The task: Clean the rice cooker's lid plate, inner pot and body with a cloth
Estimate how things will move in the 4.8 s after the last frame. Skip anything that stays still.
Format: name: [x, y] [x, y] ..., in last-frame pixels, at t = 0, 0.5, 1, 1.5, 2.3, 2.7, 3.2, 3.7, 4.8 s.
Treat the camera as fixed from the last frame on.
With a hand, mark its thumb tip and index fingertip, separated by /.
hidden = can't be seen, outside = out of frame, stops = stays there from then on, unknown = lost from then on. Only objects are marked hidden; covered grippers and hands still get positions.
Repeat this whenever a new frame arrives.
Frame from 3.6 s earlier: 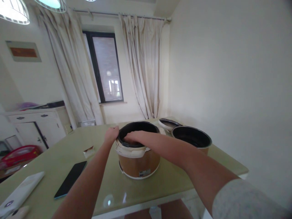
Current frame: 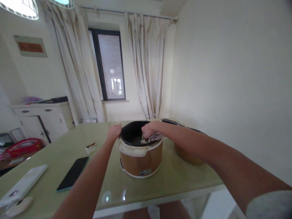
beige patterned cloth: [151, 137] [150, 126] [148, 126] [139, 124] [134, 128] [140, 125] [139, 121] [140, 112] [143, 118]
right hand: [145, 138]/[145, 137] [149, 116]/[141, 112] [147, 116]/[143, 110] [147, 115]/[147, 106] [144, 115]/[141, 106] [144, 105]/[140, 103] [150, 102]/[149, 103] [152, 90]/[154, 90] [156, 103]/[157, 103]

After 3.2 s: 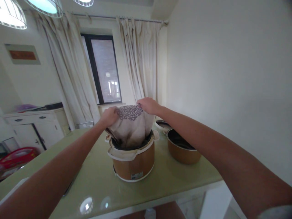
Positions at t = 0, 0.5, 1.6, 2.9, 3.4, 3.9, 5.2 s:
beige patterned cloth: [130, 125] [131, 116] [133, 122] [130, 125] [135, 126] [136, 125] [119, 144]
left hand: [118, 111]/[119, 113] [118, 106]/[114, 99] [118, 107]/[117, 109] [124, 100]/[123, 98] [132, 108]/[133, 111] [135, 116]/[129, 108] [116, 129]/[116, 131]
right hand: [141, 106]/[140, 107] [142, 94]/[144, 93] [146, 106]/[148, 106] [127, 106]/[130, 101] [144, 105]/[147, 99] [133, 114]/[136, 112] [109, 155]/[119, 143]

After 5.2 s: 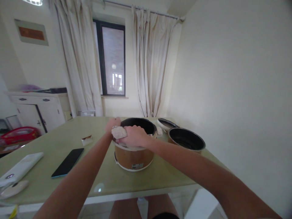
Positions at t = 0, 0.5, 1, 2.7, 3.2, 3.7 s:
beige patterned cloth: [124, 135] [145, 134] [143, 122] [135, 130] [128, 138] [132, 135]
left hand: [120, 121]/[120, 123] [118, 121]/[120, 124] [120, 120]/[121, 123] [115, 117]/[120, 123] stops
right hand: [114, 144]/[123, 133] [144, 143]/[143, 138] [146, 125]/[142, 122] [140, 139]/[136, 134] [135, 145]/[126, 133] [135, 144]/[129, 134]

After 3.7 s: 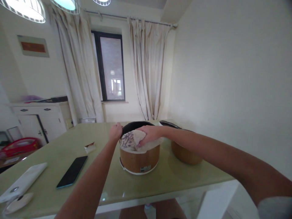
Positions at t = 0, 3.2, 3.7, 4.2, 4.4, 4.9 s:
beige patterned cloth: [135, 139] [142, 139] [141, 137] [141, 135] [133, 135] [155, 113]
right hand: [139, 147]/[133, 138] [143, 143]/[143, 143] unknown

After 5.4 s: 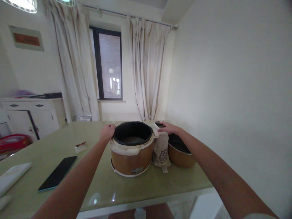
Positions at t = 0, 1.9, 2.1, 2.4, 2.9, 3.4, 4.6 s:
beige patterned cloth: [161, 150] [162, 159] stops
copper-colored inner pot with black lining: [183, 151] [133, 124] [134, 126] [132, 133] stops
white rice cooker lid with metal plate: [163, 127] [163, 127] [163, 127] [163, 127] [163, 127] [163, 127] [174, 136]
right hand: [158, 131]/[158, 124] [135, 131]/[139, 128] [135, 134]/[139, 130] [134, 140]/[137, 137] [136, 148]/[135, 141] [169, 134]/[171, 132] [178, 144]/[184, 143]

